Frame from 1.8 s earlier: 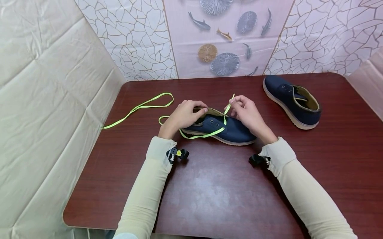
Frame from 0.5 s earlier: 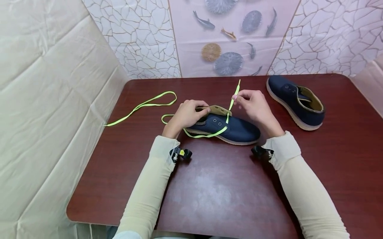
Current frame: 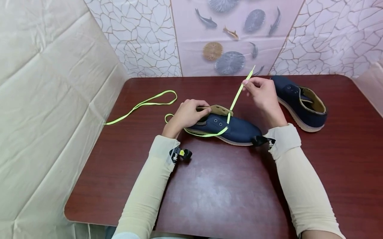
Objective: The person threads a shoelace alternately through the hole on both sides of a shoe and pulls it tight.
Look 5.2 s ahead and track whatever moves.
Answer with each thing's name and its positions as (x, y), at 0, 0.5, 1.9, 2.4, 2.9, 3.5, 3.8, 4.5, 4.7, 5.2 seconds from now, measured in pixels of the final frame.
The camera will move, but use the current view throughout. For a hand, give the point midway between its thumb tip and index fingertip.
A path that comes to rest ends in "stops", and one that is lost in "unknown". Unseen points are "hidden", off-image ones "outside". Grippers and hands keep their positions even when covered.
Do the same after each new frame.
left hand: (215, 110) (215, 111) (215, 117) (211, 109) (219, 113) (221, 116) stops
right hand: (245, 83) (261, 75) (274, 65) (269, 65) (270, 63) (279, 61) (286, 57) (282, 55) (281, 54) (273, 55)

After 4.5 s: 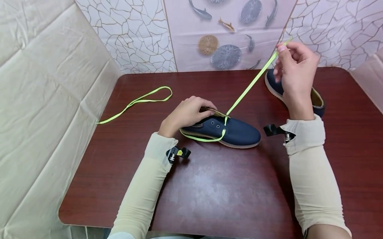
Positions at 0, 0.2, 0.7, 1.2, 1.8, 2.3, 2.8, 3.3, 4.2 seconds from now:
left hand: (219, 113) (220, 112) (219, 110) (220, 110) (219, 109) (215, 112) (218, 121) stops
right hand: (280, 48) (279, 47) (271, 48) (248, 68) (240, 98) (233, 108) (232, 112) (228, 122) (223, 127)

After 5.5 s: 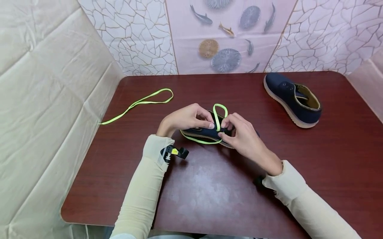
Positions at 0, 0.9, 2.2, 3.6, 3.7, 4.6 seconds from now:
right hand: (225, 130) (227, 128) (228, 119) (227, 132) (228, 133) (229, 117)

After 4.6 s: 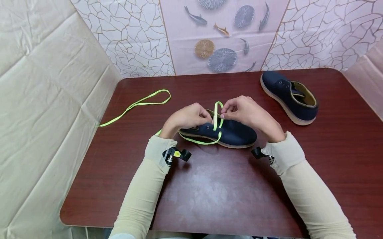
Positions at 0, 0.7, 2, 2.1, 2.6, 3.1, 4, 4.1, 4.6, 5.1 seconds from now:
left hand: (215, 124) (211, 117) (200, 95) (199, 93) (194, 88) (195, 99) (187, 102) (186, 100) (172, 102) (163, 133)

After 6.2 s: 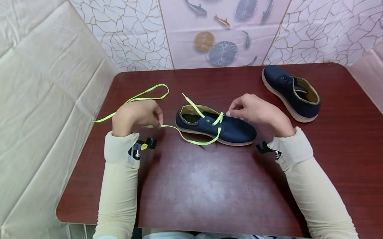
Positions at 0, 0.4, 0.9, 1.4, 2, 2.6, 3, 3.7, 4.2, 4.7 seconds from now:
left hand: (162, 127) (178, 119) (202, 98) (215, 92) (221, 92) (217, 107) stops
right hand: (231, 115) (229, 107) (227, 100) (219, 102) (221, 96) (235, 85) (236, 92) (228, 104) (225, 108) (222, 108)

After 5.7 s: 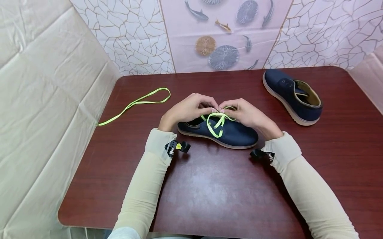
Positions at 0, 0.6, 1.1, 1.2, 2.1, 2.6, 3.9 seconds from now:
left hand: (220, 111) (219, 111) (218, 109) (216, 109) (214, 118) (216, 118) (209, 119)

